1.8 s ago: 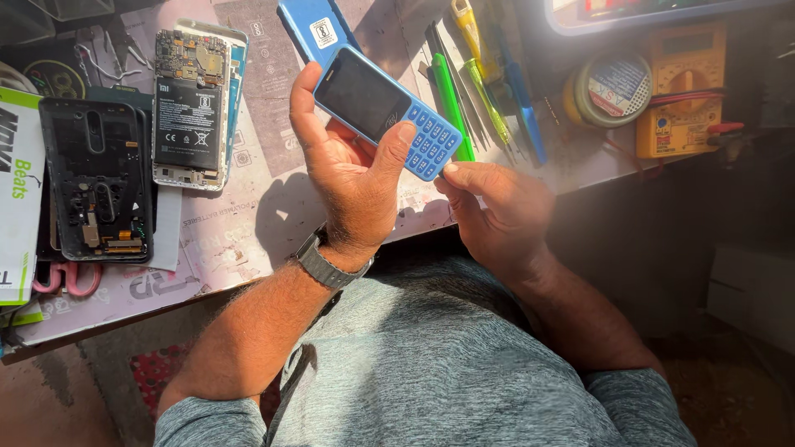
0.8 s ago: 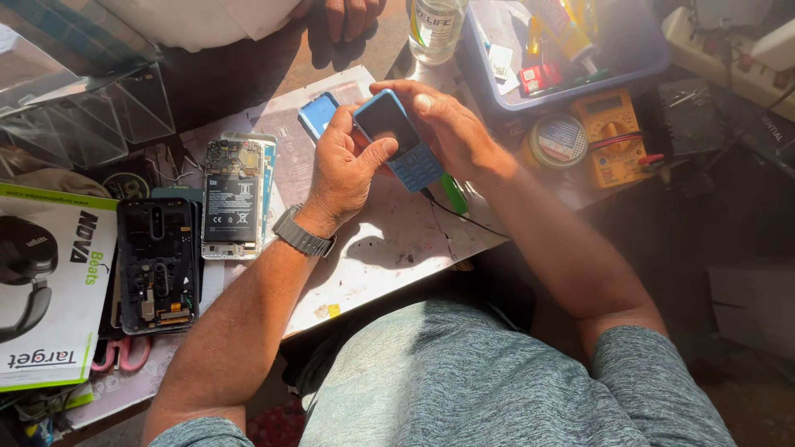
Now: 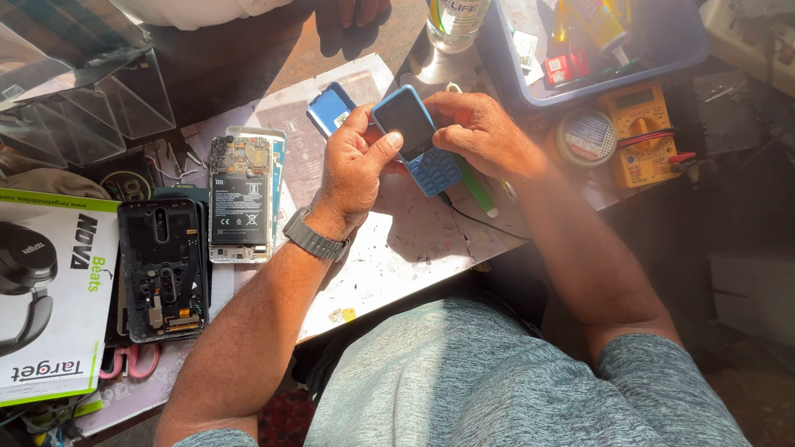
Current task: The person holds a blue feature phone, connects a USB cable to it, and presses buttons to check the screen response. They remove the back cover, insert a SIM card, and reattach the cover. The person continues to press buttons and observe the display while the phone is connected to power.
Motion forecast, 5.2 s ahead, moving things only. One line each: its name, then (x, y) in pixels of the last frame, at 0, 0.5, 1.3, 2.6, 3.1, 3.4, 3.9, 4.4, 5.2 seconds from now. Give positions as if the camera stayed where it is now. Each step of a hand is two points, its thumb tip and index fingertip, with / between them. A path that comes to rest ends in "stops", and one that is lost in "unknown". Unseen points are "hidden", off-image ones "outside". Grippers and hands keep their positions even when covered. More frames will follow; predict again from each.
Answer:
blue feature phone: (416, 142) (416, 144) (441, 126) (419, 150) (423, 149) (431, 152) (433, 147) (428, 150) (428, 157)
black USB cable: (472, 219) (470, 223) (488, 221) (470, 229) (475, 229) (486, 226) (489, 224) (488, 226) (483, 235)
blue phone back cover: (334, 113) (334, 113) (363, 136) (312, 150) stops
left hand: (396, 137)/(398, 107) (399, 139)/(400, 109) (393, 165)/(371, 114) (422, 169)/(418, 146) (427, 171)/(421, 144) (427, 181)/(427, 141) (425, 181)/(425, 139) (423, 178)/(424, 145) (415, 180)/(421, 146)
right hand: (441, 142)/(413, 115) (432, 142)/(411, 118) (458, 115)/(442, 100) (457, 168)/(438, 150) (456, 172)/(439, 157) (462, 166)/(440, 155) (464, 162)/(443, 150) (459, 165)/(440, 150) (504, 175)/(488, 130)

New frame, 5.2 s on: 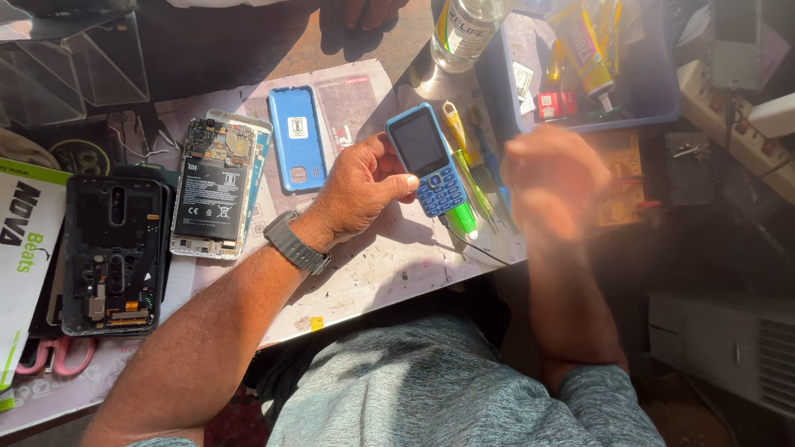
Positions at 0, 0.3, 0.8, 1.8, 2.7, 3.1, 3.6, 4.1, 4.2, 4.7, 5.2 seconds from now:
blue feature phone: (426, 160) (428, 164) (430, 164) (458, 175) (457, 179) stops
left hand: (411, 182)/(420, 148) (414, 186)/(421, 159) (415, 187)/(423, 157) (443, 196)/(454, 170) (442, 200)/(451, 176) stops
right hand: (524, 195)/(509, 146) outside outside/(533, 423) (482, 200)/(477, 178) (478, 202)/(476, 182) stops

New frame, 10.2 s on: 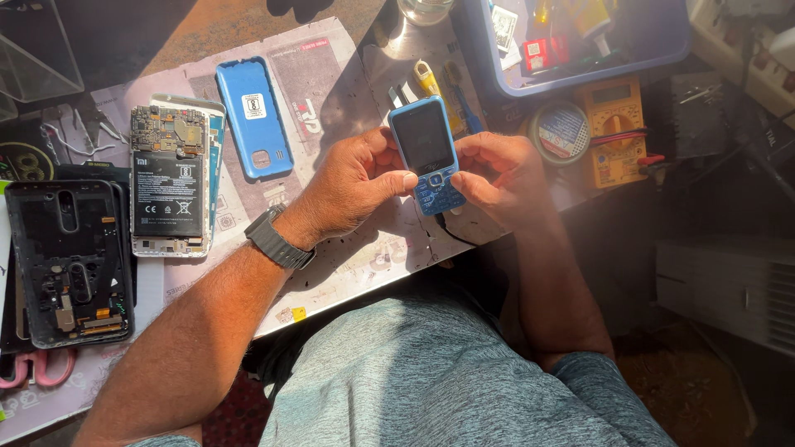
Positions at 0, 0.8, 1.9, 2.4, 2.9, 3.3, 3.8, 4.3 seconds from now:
blue feature phone: (427, 156) (428, 157) (433, 165) (450, 171) (547, 160) (560, 170) (559, 167) (566, 170)
black USB cable: (453, 236) (452, 236) (430, 236) (438, 239) (520, 228) hidden hidden hidden
left hand: (413, 182)/(423, 151) (413, 181)/(422, 152) (411, 184)/(429, 157) (430, 185)/(443, 160) (522, 175)/(541, 148) (541, 175)/(554, 148) (538, 174)/(552, 148) (549, 177)/(560, 152)
right hand: (451, 180)/(449, 155) (450, 178)/(447, 155) (452, 165)/(451, 150) (475, 166)/(473, 154) (566, 145)/(563, 144) (589, 144)/(578, 151) (584, 144)/(577, 152) (591, 144)/(584, 150)

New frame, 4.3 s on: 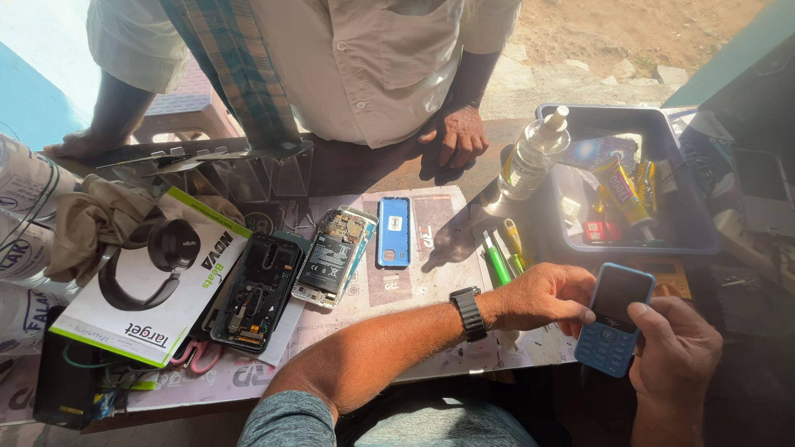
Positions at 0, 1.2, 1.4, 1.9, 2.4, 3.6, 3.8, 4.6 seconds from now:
blue feature phone: (614, 319) (588, 262) (586, 264) (595, 268) (587, 263) (583, 272) (584, 274) (586, 263)
black USB cable: hidden (595, 331) (597, 331) (607, 334) (630, 351) (598, 331) (597, 330) (608, 325)
left hand: (596, 319)/(609, 304) (580, 278)/(585, 254) (579, 277)/(581, 246) (584, 284)/(582, 220) (577, 278)/(572, 216) (571, 268)/(571, 225) (572, 270)/(571, 225) (579, 277)/(563, 212)
right hand: (637, 303)/(631, 307) (611, 321)/(631, 313) (581, 330)/(605, 320) (596, 329)/(612, 326) (623, 353)/(641, 350) (594, 338)/(610, 334) (592, 335)/(607, 330) (601, 330)/(615, 325)

